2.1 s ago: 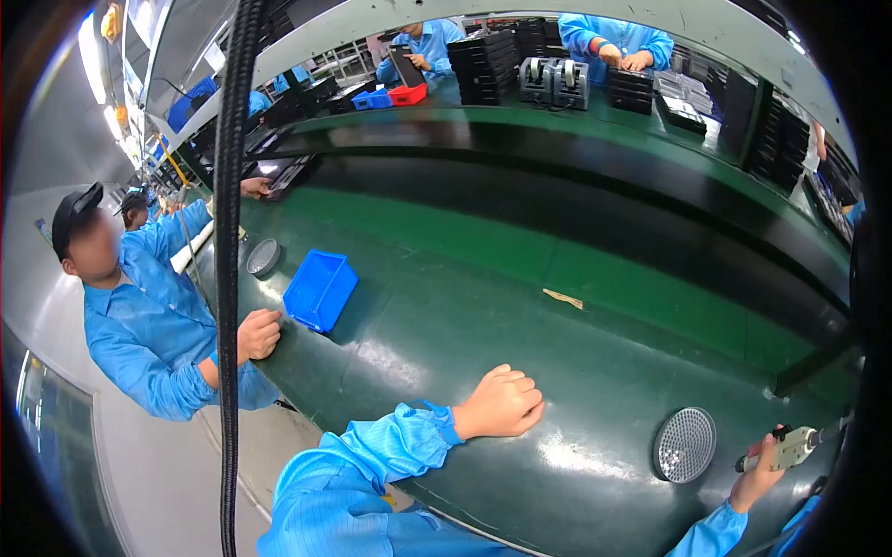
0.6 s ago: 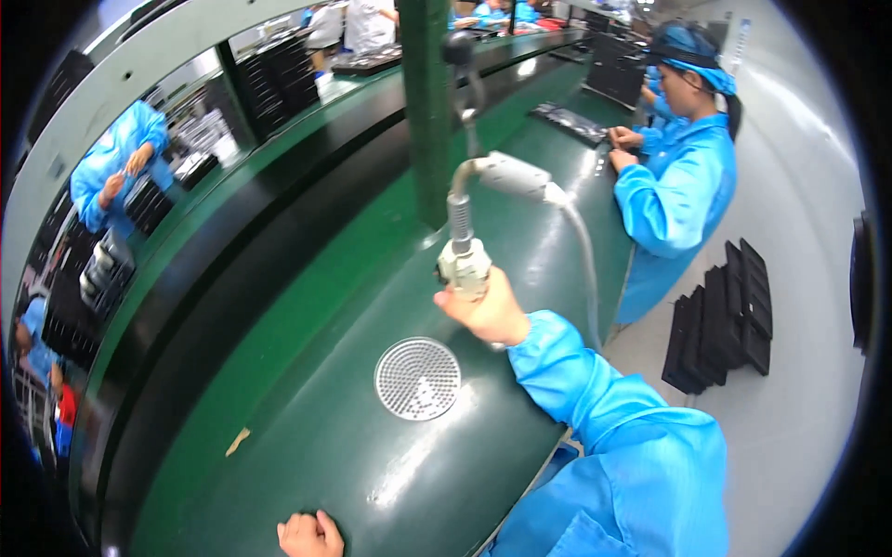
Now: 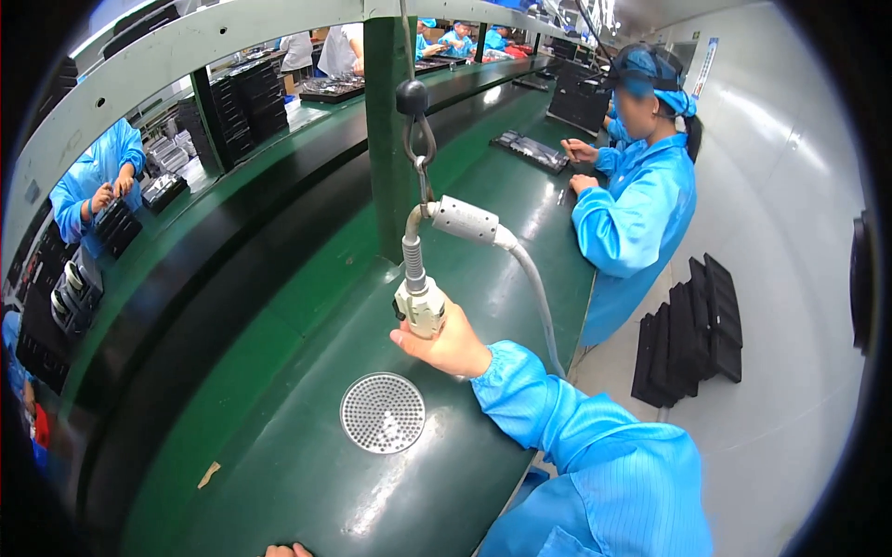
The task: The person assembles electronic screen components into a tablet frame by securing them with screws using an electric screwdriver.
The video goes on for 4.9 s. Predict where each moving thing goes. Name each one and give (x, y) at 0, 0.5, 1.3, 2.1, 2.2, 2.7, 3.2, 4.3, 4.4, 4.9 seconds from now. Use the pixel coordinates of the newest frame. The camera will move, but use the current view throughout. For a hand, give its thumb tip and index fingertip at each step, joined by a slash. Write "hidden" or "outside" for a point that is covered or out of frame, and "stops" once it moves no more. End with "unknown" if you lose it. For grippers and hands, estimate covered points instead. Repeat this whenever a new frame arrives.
cream electric screwdriver: (421, 309) (387, 315) (387, 315) (387, 315) (387, 315) (356, 336) (384, 318) (429, 330) (429, 333) (403, 338)
left hand: (299, 547)/outside (352, 536)/(336, 541) (374, 506)/(362, 509) (360, 514)/(345, 516) (364, 514)/(348, 514) (383, 496)/(323, 440) (384, 467)/(336, 407) (399, 463)/(357, 414) (403, 463)/(360, 409) (394, 468)/(350, 413)
right hand: (395, 339)/(397, 299) (493, 496)/(610, 351) unknown

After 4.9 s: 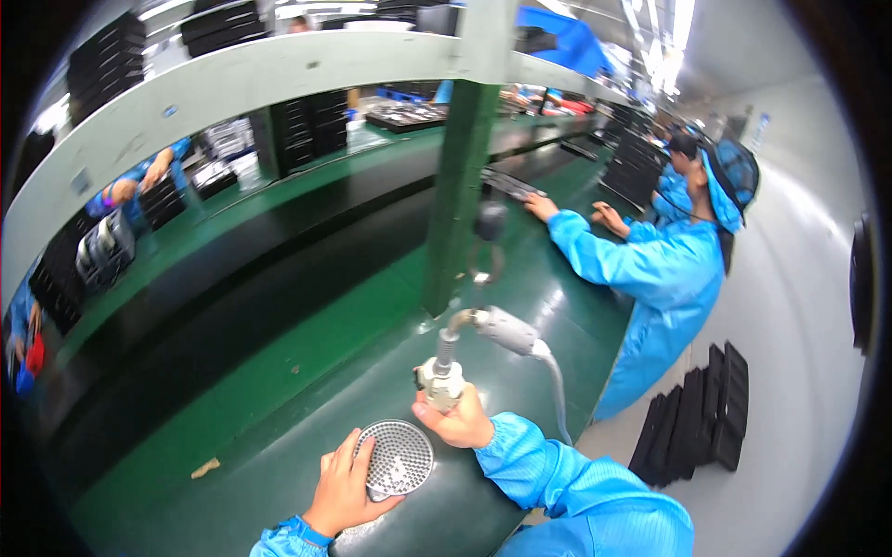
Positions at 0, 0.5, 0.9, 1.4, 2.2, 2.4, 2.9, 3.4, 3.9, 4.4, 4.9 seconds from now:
cream electric screwdriver: (440, 384) (429, 375) (428, 375) (432, 374) (438, 386) (436, 388) (447, 396) (443, 394) (433, 394) (429, 379) (448, 344)
left hand: (401, 501)/(372, 443) (393, 496)/(364, 439) (393, 499)/(361, 440) (393, 501)/(362, 443) (395, 503)/(362, 443) (395, 503)/(364, 443) (404, 508)/(373, 450) (402, 507)/(372, 449) (394, 504)/(364, 447) (394, 497)/(366, 442) (409, 478)/(376, 422)
right hand: (412, 408)/(416, 373) (408, 403)/(409, 371) (408, 404)/(407, 376) (413, 397)/(415, 377) (416, 411)/(412, 382) (416, 411)/(413, 386) (427, 420)/(421, 397) (423, 418)/(419, 394) (413, 419)/(406, 391) (412, 404)/(407, 380) (429, 376)/(427, 373)

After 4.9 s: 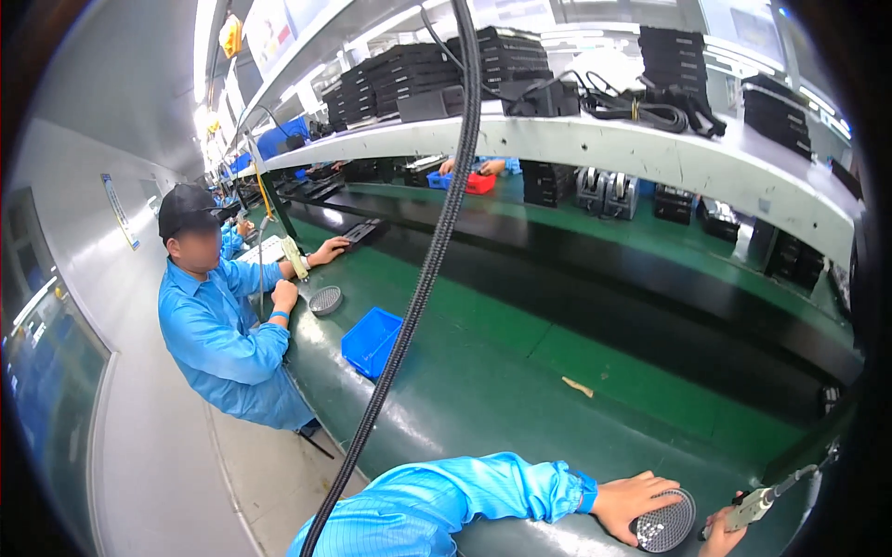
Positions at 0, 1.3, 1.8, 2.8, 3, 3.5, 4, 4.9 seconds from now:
cream electric screwdriver: (750, 508) (753, 506) (753, 511) (773, 502) (778, 499) (778, 499) (777, 499) (761, 501)
round perforated screw tray: (663, 519) (665, 518) (667, 521) (675, 521) (681, 522) (701, 517) (675, 509) (697, 413)
left hand: (627, 541)/(678, 494) (636, 548)/(681, 500) (633, 542)/(680, 495) (642, 545)/(689, 498) (652, 545)/(696, 497) (675, 534)/(702, 502) (662, 532)/(689, 485) (666, 457)/(690, 362)
right hand: (722, 513)/(722, 510) (724, 515)/(724, 511) (725, 513)/(727, 510) (747, 503)/(746, 501) (754, 495)/(756, 496) (765, 485)/(775, 484) (747, 504)/(749, 501) (736, 499)/(752, 488)

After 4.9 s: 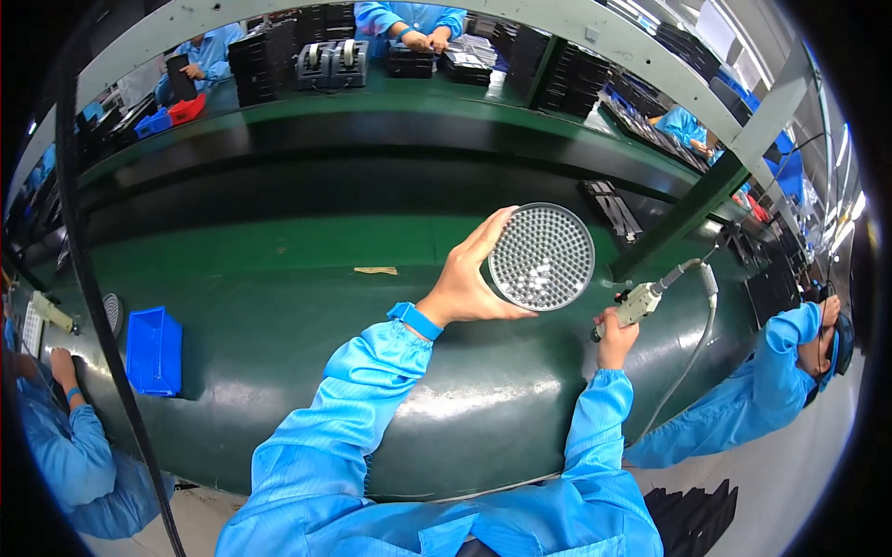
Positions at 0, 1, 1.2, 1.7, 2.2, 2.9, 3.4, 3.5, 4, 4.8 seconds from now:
cream electric screwdriver: (636, 305) (636, 295) (639, 296) (633, 299) (644, 320) (610, 323) (616, 327) (615, 328) (638, 319) (639, 331)
round perforated screw tray: (541, 256) (568, 271) (563, 279) (533, 299) (537, 337) (529, 345) (537, 360) stops
black and silver tablet frame: (610, 210) (610, 210) (610, 210) (610, 210) (610, 210) (610, 210) (610, 210) (610, 210) (610, 210) (523, 233)
left hand: (528, 310)/(511, 207) (548, 332)/(535, 211) (543, 334)/(533, 222) (525, 344)/(512, 265) (520, 375)/(514, 304) (506, 383)/(513, 316) (511, 395)/(520, 324) (512, 381)/(515, 319) (545, 267)/(542, 242) (494, 259)/(518, 243)
right hand: (607, 311)/(616, 296) (618, 299)/(616, 302) (615, 302)/(615, 302) (603, 307)/(610, 289) (615, 326)/(623, 304) (588, 336)/(596, 315) (592, 339)/(602, 312) (594, 342)/(601, 314) (615, 339)/(614, 305) (617, 342)/(620, 313)

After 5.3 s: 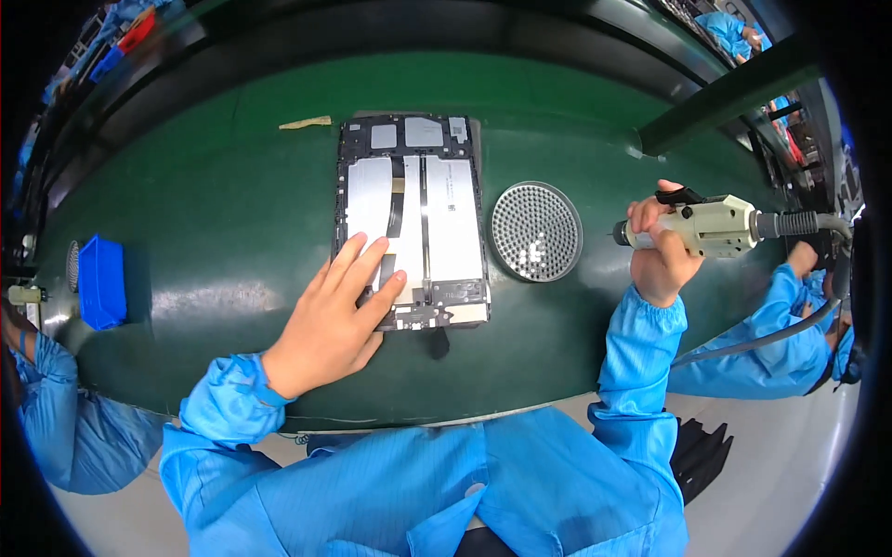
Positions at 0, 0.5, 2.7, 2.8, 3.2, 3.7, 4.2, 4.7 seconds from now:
cream electric screwdriver: (704, 227) (698, 233) (679, 247) (676, 247) (672, 244) (666, 242) stops
black and silver tablet frame: (411, 220) (411, 214) (416, 207) stops
left hand: (370, 323)/(399, 280) (409, 342)/(433, 320) (456, 318)/(471, 297) stops
right hand: (655, 225)/(661, 179) (649, 237)/(652, 182) (633, 261)/(639, 200) (632, 260)/(637, 201) (626, 245)/(638, 208) (622, 246)/(632, 211) stops

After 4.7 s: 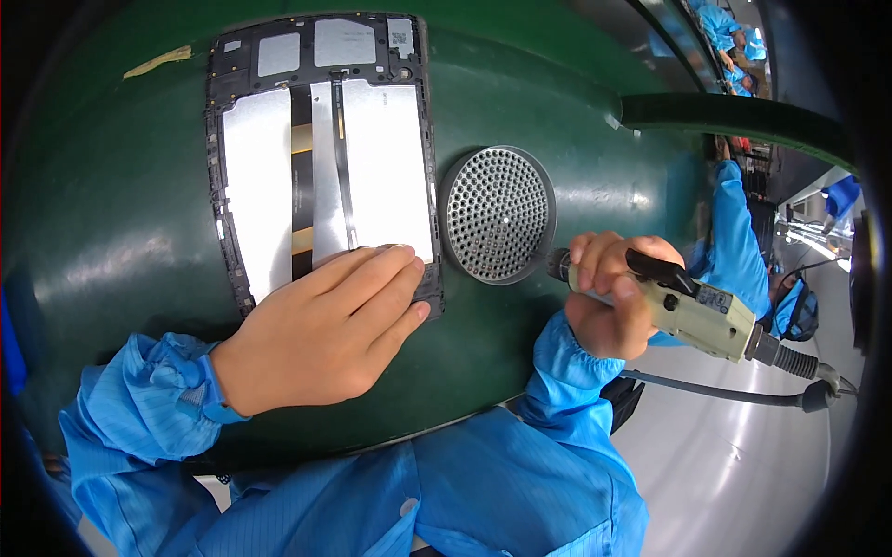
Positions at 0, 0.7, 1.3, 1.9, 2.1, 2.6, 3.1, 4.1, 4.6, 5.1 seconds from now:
cream electric screwdriver: (683, 306) (660, 345) (623, 395) (712, 303) (695, 317) (684, 316) (679, 325) (646, 316) (633, 272) (660, 245)
black and silver tablet frame: (323, 167) (332, 167) (336, 170) (315, 165) (310, 164) (311, 162) (310, 165) (371, 147) (407, 134) (355, 154)
left hand: (385, 330)/(412, 306) (403, 323)/(409, 293) (410, 321)/(415, 293) (392, 318)/(415, 289) (385, 333)/(415, 301) (370, 342)/(406, 315) (344, 334)/(400, 320) (402, 302)/(435, 275) (446, 270)/(449, 244) (412, 292)/(421, 273)

